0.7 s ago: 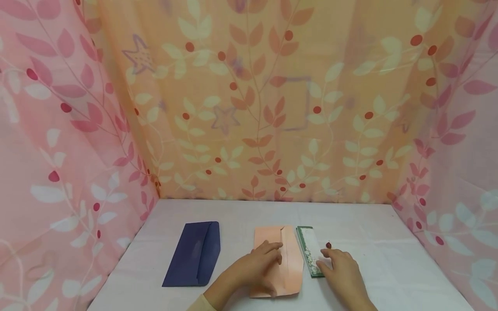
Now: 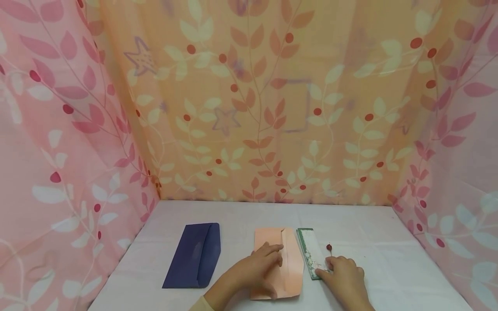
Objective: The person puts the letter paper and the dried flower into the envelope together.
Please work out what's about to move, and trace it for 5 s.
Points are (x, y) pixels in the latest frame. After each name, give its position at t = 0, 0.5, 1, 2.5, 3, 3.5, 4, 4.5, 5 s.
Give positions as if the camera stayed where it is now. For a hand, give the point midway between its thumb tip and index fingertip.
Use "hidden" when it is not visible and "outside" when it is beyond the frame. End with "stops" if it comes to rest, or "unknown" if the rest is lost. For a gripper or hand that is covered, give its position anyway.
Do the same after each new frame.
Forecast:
green-bordered white letter paper: (311, 253) (312, 253) (313, 252) (316, 244) (305, 247) (301, 254) (298, 258) (293, 259) (290, 260)
right hand: (321, 270) (321, 270) (322, 268) (325, 261) (316, 264) (311, 268) (306, 266) (301, 266) (297, 267)

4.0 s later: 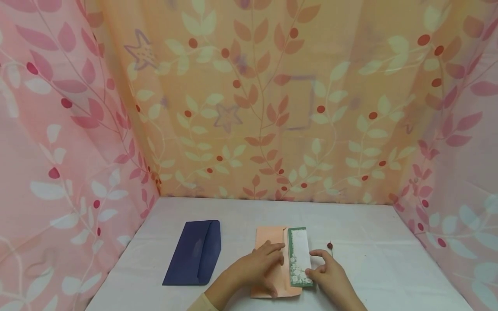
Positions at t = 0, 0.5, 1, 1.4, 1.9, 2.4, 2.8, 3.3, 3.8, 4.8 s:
green-bordered white letter paper: (300, 257) (295, 257) (292, 259) (292, 259) (289, 260) (288, 260) (286, 261) (284, 260) hidden hidden
right hand: (308, 265) (302, 265) (298, 265) (299, 259) (293, 260) (292, 261) (287, 261) (284, 263) (280, 266) (281, 268)

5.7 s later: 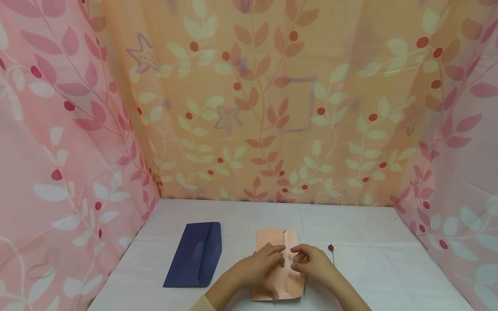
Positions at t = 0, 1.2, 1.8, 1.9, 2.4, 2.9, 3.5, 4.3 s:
dried red flower with stem: (333, 255) (333, 255) (333, 255) (334, 256) (333, 257) (335, 256) (333, 251) (330, 245)
right hand: (290, 261) (325, 240) (330, 245) (331, 246) (330, 251) (331, 252) (330, 245) (326, 238)

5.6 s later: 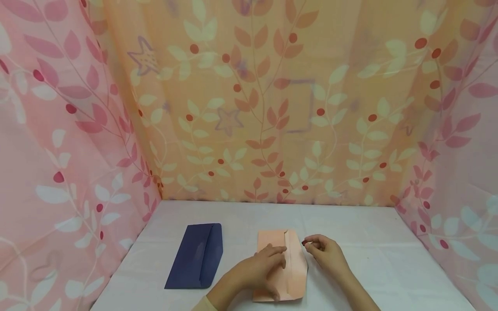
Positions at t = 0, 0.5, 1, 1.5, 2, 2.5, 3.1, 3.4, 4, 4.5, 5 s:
dried red flower with stem: (307, 251) (297, 257) (290, 260) (285, 262) hidden hidden hidden hidden hidden hidden hidden
right hand: (305, 245) (297, 250) (291, 253) (282, 255) (280, 256) (279, 257) (279, 259) (279, 260) (279, 260) (284, 260) (294, 260)

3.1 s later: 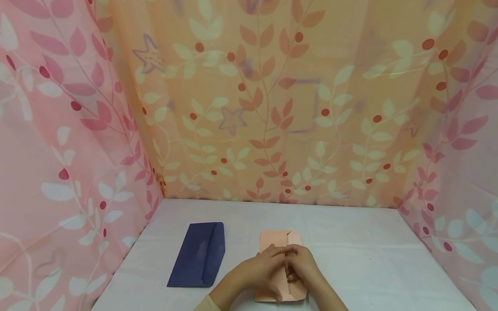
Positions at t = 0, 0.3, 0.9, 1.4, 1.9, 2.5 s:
right hand: (282, 259) (281, 260) (281, 260) (286, 260) (297, 261) (302, 261)

